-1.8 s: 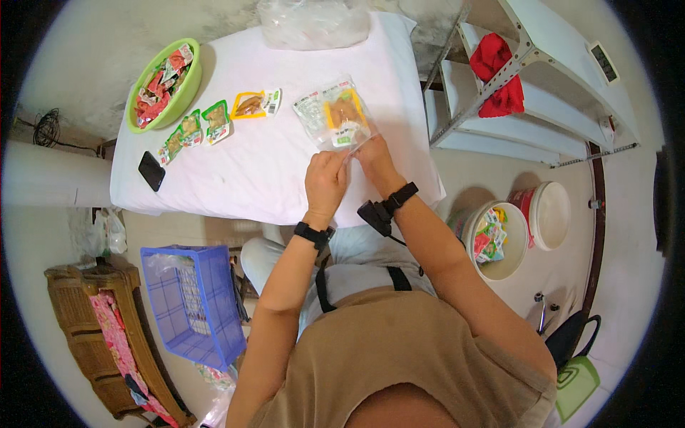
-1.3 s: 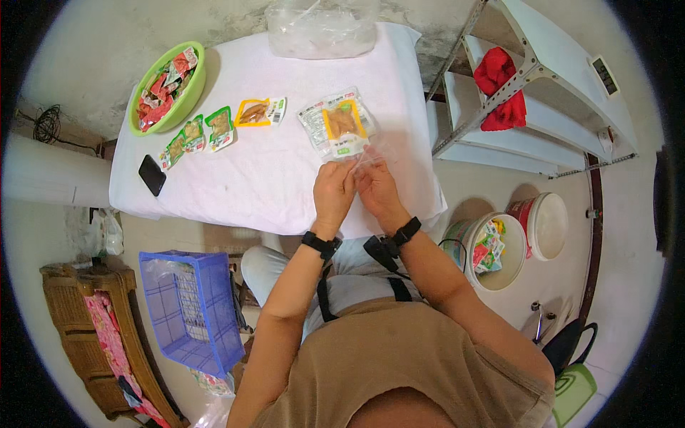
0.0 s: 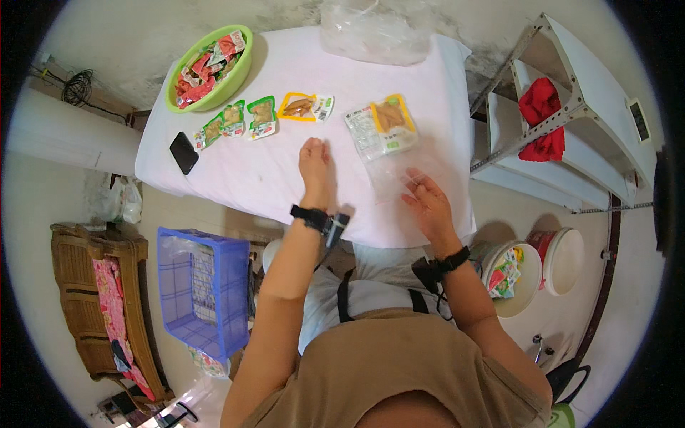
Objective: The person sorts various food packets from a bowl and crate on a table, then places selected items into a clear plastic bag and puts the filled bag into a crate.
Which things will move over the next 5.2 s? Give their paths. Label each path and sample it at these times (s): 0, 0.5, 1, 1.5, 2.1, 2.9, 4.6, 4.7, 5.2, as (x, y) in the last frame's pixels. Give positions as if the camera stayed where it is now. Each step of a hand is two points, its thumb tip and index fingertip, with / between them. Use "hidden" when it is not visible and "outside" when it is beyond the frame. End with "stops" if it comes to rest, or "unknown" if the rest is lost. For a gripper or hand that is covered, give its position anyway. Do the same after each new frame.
yellow-edged snack packet: (305, 107) (307, 103) (338, 180) (321, 213) (351, 214) (357, 201) (388, 202) (391, 201) (429, 212)
left hand: (320, 140)/(322, 138) (315, 113)/(316, 114) (340, 203)/(335, 187) (302, 197)/(314, 184) (317, 197)/(328, 181) (325, 183)/(335, 170) (339, 179)/(360, 169) (338, 179)/(362, 169) (390, 195)/(385, 178)
right hand: (420, 184)/(413, 171) (418, 209)/(407, 198) (358, 182)/(350, 172) (352, 235)/(334, 216) (387, 214)/(374, 211) (386, 224)/(380, 221) (411, 216)/(401, 202) (414, 215)/(404, 201) (447, 220)/(440, 209)

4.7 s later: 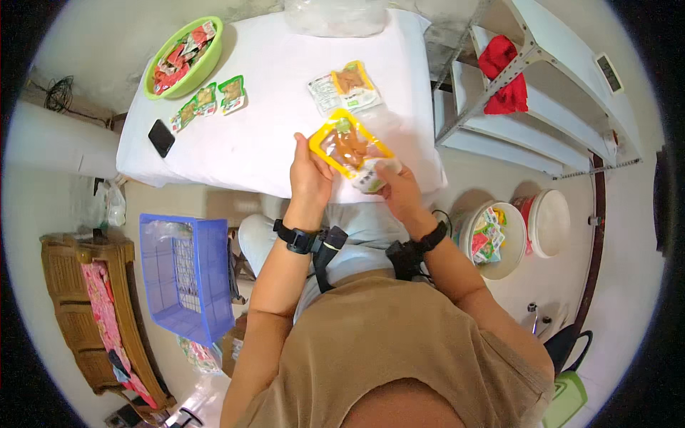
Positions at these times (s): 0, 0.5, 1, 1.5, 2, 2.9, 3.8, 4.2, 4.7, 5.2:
yellow-edged snack packet: (353, 83) (353, 83) (353, 83) (353, 83) (353, 83) (359, 81) (352, 65) (352, 82) (363, 123) (354, 120)
yellow-edged snack packet: (353, 151) (395, 165) (353, 111) (335, 98) (333, 96) (334, 93) (322, 68) (317, 90) (337, 135) (329, 132)
clear zip bag: (347, 93) (348, 102) (347, 100) (344, 99) (346, 99) (349, 105) (332, 60) (328, 71) (355, 140) (344, 134)
left hand: (301, 134)/(324, 125) (355, 151)/(348, 135) (349, 141)/(350, 136) (349, 144)/(350, 138) unknown
right hand: (377, 164)/(368, 153) (415, 172)/(407, 164) (361, 127)/(356, 119) (351, 107)/(341, 107) (349, 109)/(346, 107) (383, 156)/(388, 134) (368, 34)/(371, 35) (364, 25)/(365, 28) (402, 149)/(405, 148) (336, 164)/(335, 152)

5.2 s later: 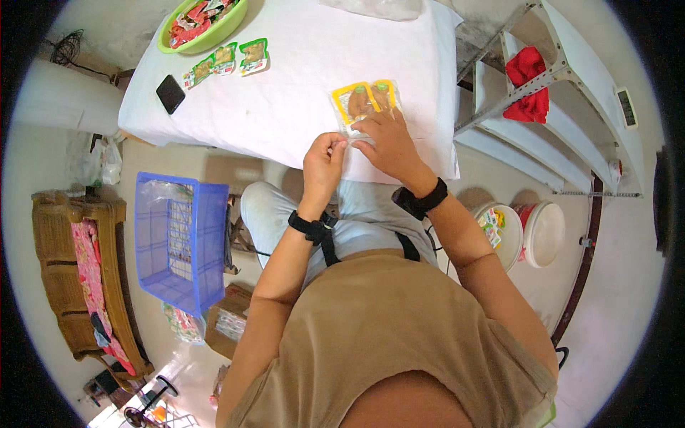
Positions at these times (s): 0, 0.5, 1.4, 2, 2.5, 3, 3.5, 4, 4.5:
left hand: (343, 143)/(342, 141) (346, 144)/(345, 141) (347, 143)/(346, 141) (346, 147)/(344, 143) (361, 148)/(358, 146) (349, 148)/(345, 146) (345, 149)/(342, 148) (398, 139)/(394, 137) (382, 160)/(381, 157)
right hand: (359, 140)/(360, 128) (360, 141)/(363, 139) (357, 141)/(361, 137) (367, 144)/(371, 142) (374, 146)/(376, 144) (414, 139)/(414, 137) (409, 135)/(410, 134) (408, 137)/(411, 133) (412, 153)/(414, 152)

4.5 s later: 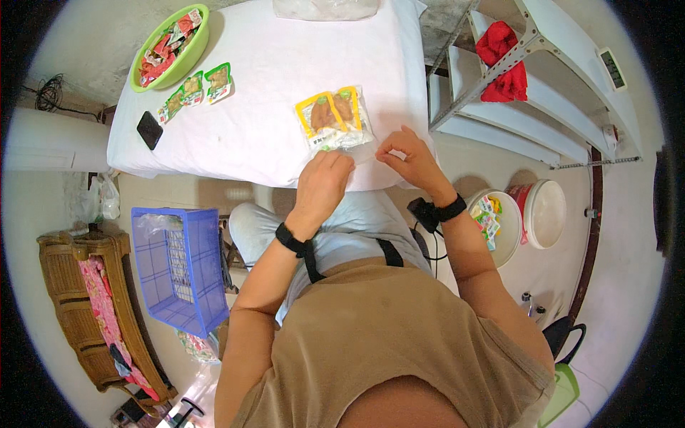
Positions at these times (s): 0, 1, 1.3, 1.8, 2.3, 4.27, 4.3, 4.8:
clear zip bag: (335, 124) (335, 127) (342, 125) (342, 114) (200, 170) hidden hidden hidden
left hand: (350, 170)/(348, 167) (351, 176)/(350, 143) (352, 164)/(349, 135) (341, 140)/(335, 123) (200, 180)/(203, 179) (143, 202)/(144, 199) (144, 192)/(146, 187) (219, 129)/(223, 122)
right hand: (382, 157)/(384, 156) (376, 135)/(377, 132) (385, 134)/(387, 134) (375, 123)/(373, 106) (292, 112)/(289, 104) (284, 146)/(277, 135) (286, 145)/(279, 135) (274, 75)/(273, 70)

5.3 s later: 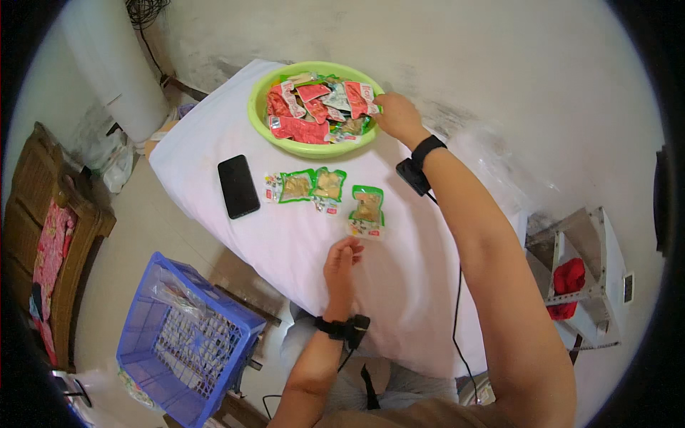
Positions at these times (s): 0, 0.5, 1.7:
red snack packet: (362, 98) (383, 96) (426, 240)
red snack packet: hidden (360, 100) (346, 87)
right hand: (375, 112)/(376, 106) (407, 95)/(409, 95) (371, 91)/(371, 88)

